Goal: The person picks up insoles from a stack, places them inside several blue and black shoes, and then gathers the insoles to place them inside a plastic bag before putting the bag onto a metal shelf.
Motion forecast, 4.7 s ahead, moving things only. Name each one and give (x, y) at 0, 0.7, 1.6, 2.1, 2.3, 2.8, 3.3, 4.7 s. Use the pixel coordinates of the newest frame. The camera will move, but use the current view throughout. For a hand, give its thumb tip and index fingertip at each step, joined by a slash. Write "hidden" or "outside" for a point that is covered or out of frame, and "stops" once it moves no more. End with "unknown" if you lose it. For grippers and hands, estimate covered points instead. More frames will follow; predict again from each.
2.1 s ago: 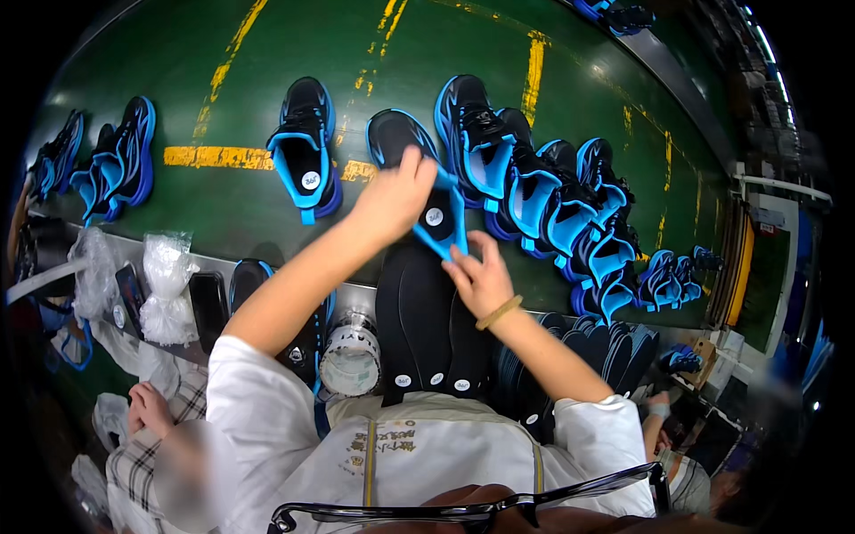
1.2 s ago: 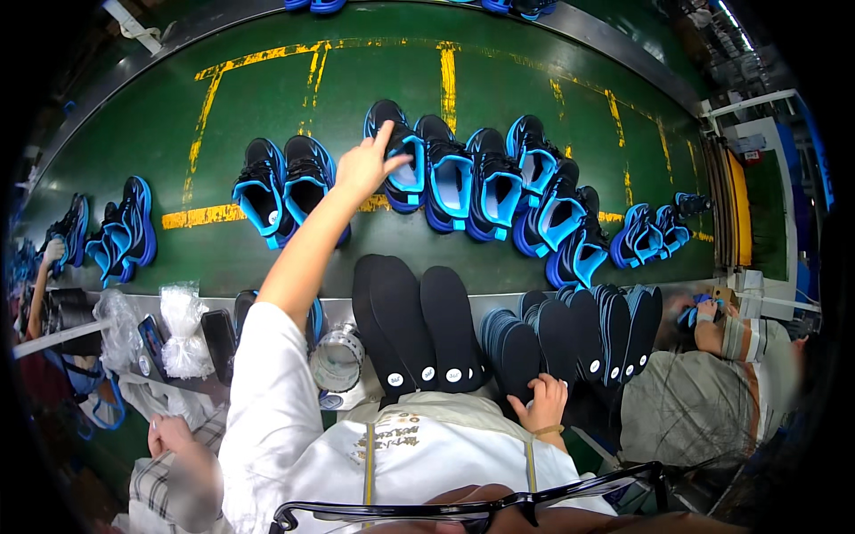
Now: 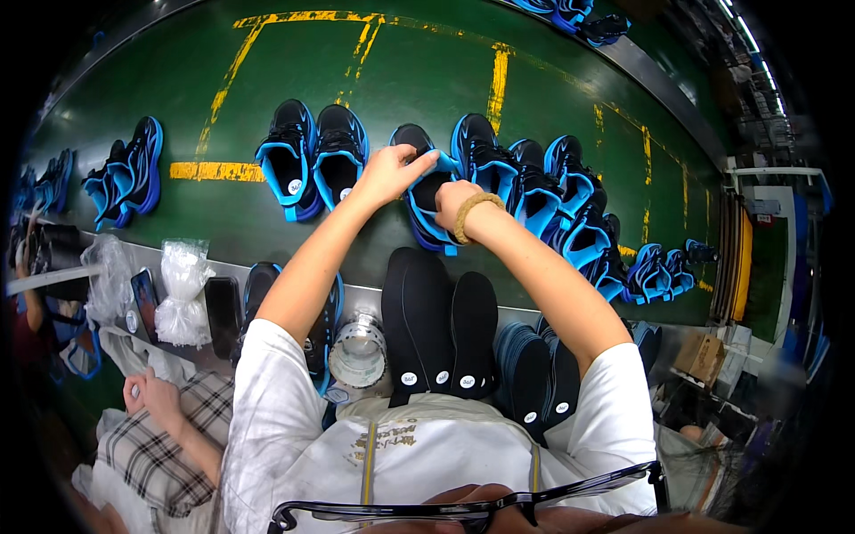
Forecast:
black and blue sneaker: (425, 187) (429, 189) (401, 172) stops
black and blue sneaker: (484, 160) (484, 160) (484, 160) (484, 160) (484, 160) (469, 160) (529, 208) (500, 198)
black and blue sneaker: (570, 174) (570, 174) (570, 174) (570, 174) (570, 174) (569, 186) (595, 206) (595, 206)
black and blue sneaker: (584, 230) (584, 230) (584, 230) (584, 230) (582, 225) (624, 204) stops
black and blue sneaker: (604, 264) (604, 264) (604, 264) (604, 264) (615, 246) (642, 236) stops
black insole: (429, 195) hidden (411, 193) stops
black insole: hidden hidden hidden hidden hidden hidden (621, 352) (512, 216)
left hand: (432, 155)/(412, 163) (428, 146)/(409, 153) (382, 172)/(382, 165) (425, 168)/(420, 180) (495, 219)/(464, 215) (493, 193)/(469, 196) (557, 210)/(550, 189) (512, 177)/(498, 174)
right hand: (440, 218)/(445, 215) (448, 233)/(438, 216) (417, 239)/(416, 228) (546, 292)/(574, 260) (560, 266)/(578, 248) (540, 229)/(553, 203) (591, 356)/(605, 340) (511, 234)/(515, 223)

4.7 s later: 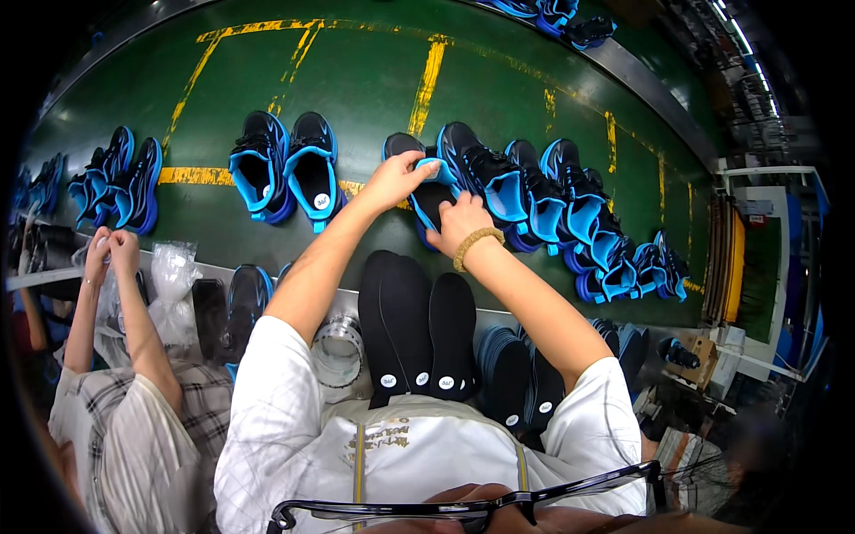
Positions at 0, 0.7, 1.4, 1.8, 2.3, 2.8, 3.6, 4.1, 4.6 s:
black and blue sneaker: (421, 187) (422, 188) (425, 188) (424, 197) (402, 177) stops
black and blue sneaker: (481, 171) (481, 171) (481, 171) (481, 171) (481, 171) (476, 183) (476, 204) stops
black insole: (433, 204) (430, 201) (437, 206) (433, 216) (396, 192) stops
black insole: hidden hidden hidden hidden (530, 372) (561, 257) (486, 212) (479, 217) (489, 222)
left hand: (434, 165)/(426, 163) (432, 165)/(425, 176) (430, 189)/(428, 171) (405, 203)/(410, 189) (418, 124)/(414, 133) (494, 155)/(470, 152) (493, 181)/(473, 180) (488, 181)/(473, 183) (484, 193)/(484, 177)
right hand: (437, 224)/(444, 213) (429, 208)/(435, 197) (431, 252)/(442, 238) (439, 269)/(441, 254) (514, 406)/(533, 389) (564, 293)/(577, 276) (497, 231)/(496, 225) (500, 245)/(490, 223) (486, 257)/(506, 254)

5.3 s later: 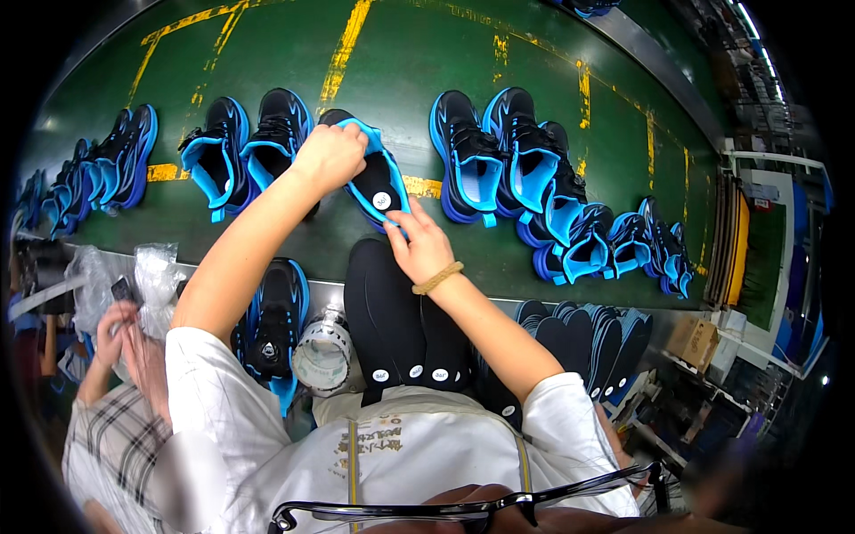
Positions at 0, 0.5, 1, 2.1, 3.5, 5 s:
black and blue sneaker: (365, 168) (371, 171) (382, 182) (367, 179) (362, 167) (362, 167)
black and blue sneaker: (464, 155) (464, 155) (464, 155) (464, 155) (463, 160) (453, 186)
black insole: (375, 183) (385, 175) (396, 211) (407, 211) (370, 177) (370, 177)
black insole: hidden hidden hidden hidden (606, 349) (471, 205)
left hand: (353, 155)/(348, 146) (368, 170)/(365, 159) (387, 199)/(384, 187) (398, 216)/(396, 207) (474, 141)/(458, 112) (474, 181)/(449, 176)
right hand: (390, 230)/(393, 217) (393, 249)/(382, 195) (431, 254)/(434, 240) (437, 249)/(448, 233) (582, 378)/(593, 365) (473, 225)/(483, 215)

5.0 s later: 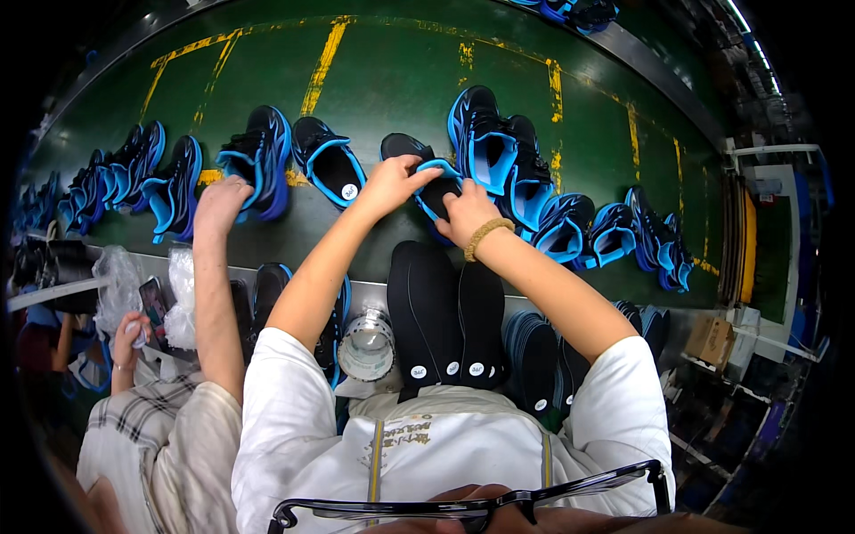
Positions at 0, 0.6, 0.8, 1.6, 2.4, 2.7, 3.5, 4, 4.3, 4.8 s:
black and blue sneaker: (421, 180) (421, 182) (419, 184) (422, 181) (381, 160) stops
black and blue sneaker: (481, 138) (481, 138) (481, 138) (481, 138) (481, 138) (481, 138) (509, 141) (534, 197) (530, 197) (524, 202)
black and blue sneaker: (525, 171) (525, 171) (525, 171) (525, 171) (525, 171) (525, 171) (557, 165) (558, 192) stops
black and blue sneaker: (561, 227) (561, 227) (561, 227) (561, 227) (561, 227) (590, 215) (607, 205) stops
black and blue sneaker: (608, 236) (608, 236) (608, 236) (608, 236) (608, 236) (629, 233) (628, 254) stops
black insole: (438, 196) (431, 189) (429, 196) (442, 208) (388, 166) stops
black insole: hidden hidden hidden hidden hidden hidden (666, 343) (666, 343) (665, 347) (603, 226)
left hand: (439, 173)/(419, 173) (434, 162)/(416, 178) (430, 166)/(412, 180) (440, 189)/(434, 170) (385, 118)/(376, 120) (480, 172)/(465, 172) (534, 153)/(516, 151) (523, 192)/(519, 148) (525, 182)/(530, 151) (532, 165)/(509, 165)
right hand: (444, 217)/(453, 207) (433, 205)/(433, 202) (448, 230)/(437, 201) (433, 248)/(456, 236) (504, 268)/(521, 245) (581, 256)/(589, 236) (587, 167)/(582, 165) (613, 340)/(615, 326) (640, 366)/(651, 363) (616, 271)/(620, 265)

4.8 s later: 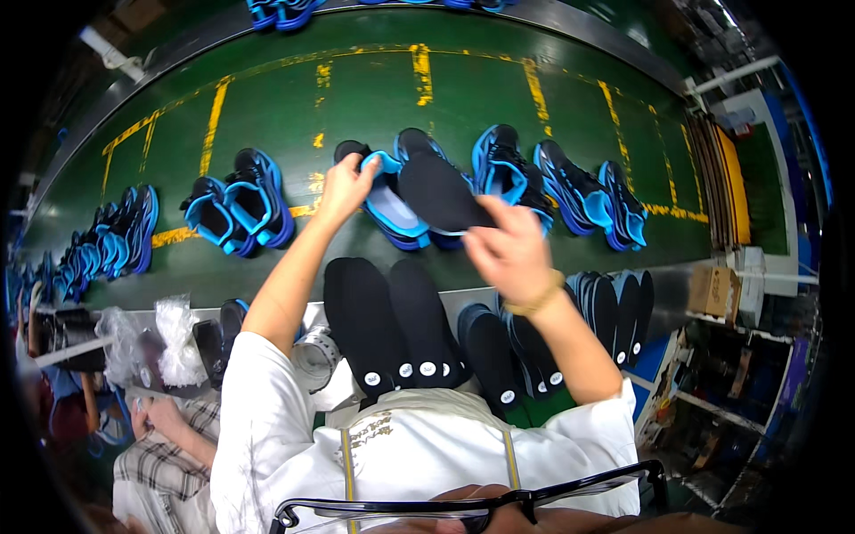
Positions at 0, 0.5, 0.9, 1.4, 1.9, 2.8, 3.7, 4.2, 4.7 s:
black and blue sneaker: (383, 198) (365, 194) (359, 192) (365, 194) (375, 197) (368, 199) (354, 203) (363, 200) (373, 204)
black insole: (442, 195) (385, 202) (376, 199) (379, 198) (393, 209) (406, 210) (371, 205) (380, 205) (388, 208)
left hand: (376, 160)/(362, 167) (366, 170)/(356, 170) (367, 173)/(353, 168) (370, 172)/(361, 170) (373, 177)/(368, 181) (373, 172)/(356, 174) (357, 183)/(347, 188) (367, 177)/(358, 189) (371, 178)/(359, 181)
right hand: (477, 241)/(481, 232) (409, 220)/(411, 218) (378, 222)/(390, 210) (385, 215)/(390, 214) (409, 227)/(408, 217) (432, 247)/(440, 214) (377, 228)/(383, 220) (380, 219)/(385, 216) (411, 233)/(398, 223)

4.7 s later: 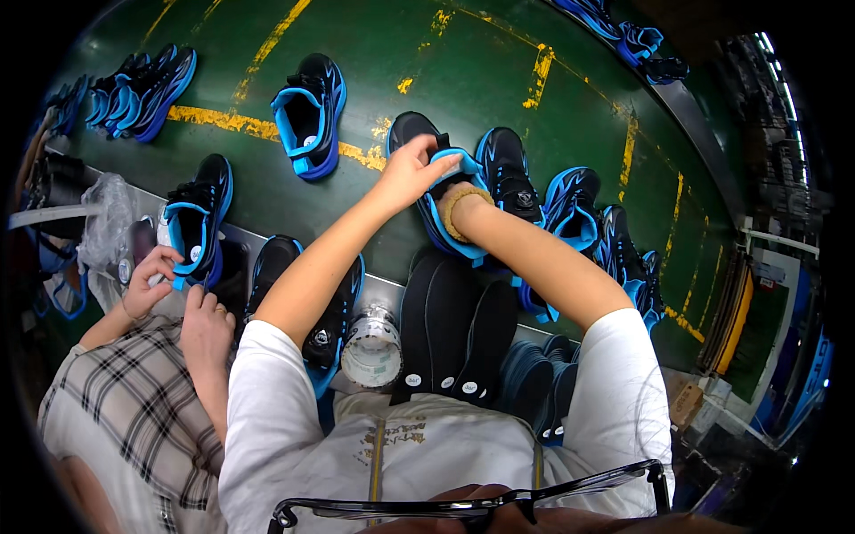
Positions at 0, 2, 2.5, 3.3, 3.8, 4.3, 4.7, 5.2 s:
black and blue sneaker: (433, 182) (427, 171) (432, 182) (424, 188) (425, 190) (419, 191) (395, 176) (395, 176)
black and blue sneaker: (512, 184) (512, 184) (512, 184) (512, 184) (512, 184) (512, 184) (508, 194) (482, 186)
black and blue sneaker: (570, 214) (570, 214) (570, 214) (570, 214) (570, 214) (570, 214) (561, 211) (628, 220)
black and blue sneaker: (548, 287) (548, 287) (548, 287) (548, 287) (548, 287) (548, 287) (548, 287) (637, 268)
black insole: (442, 191) (445, 199) (459, 210) (462, 245) (457, 243) (452, 242) (436, 195) hidden
left hand: (454, 159)/(437, 153) (436, 174)/(430, 158) (429, 204)/(437, 186) (453, 237)/(449, 233) (434, 251)/(431, 250) (435, 242)/(431, 242) (502, 246)/(502, 220) (486, 164)/(482, 137)
right hand: (454, 228)/(444, 210) (434, 247)/(463, 243) (466, 281)/(465, 263) (472, 283)/(466, 266) (478, 287)/(470, 272) (472, 285)/(465, 266) (513, 275)/(544, 247) (620, 283)/(637, 258)

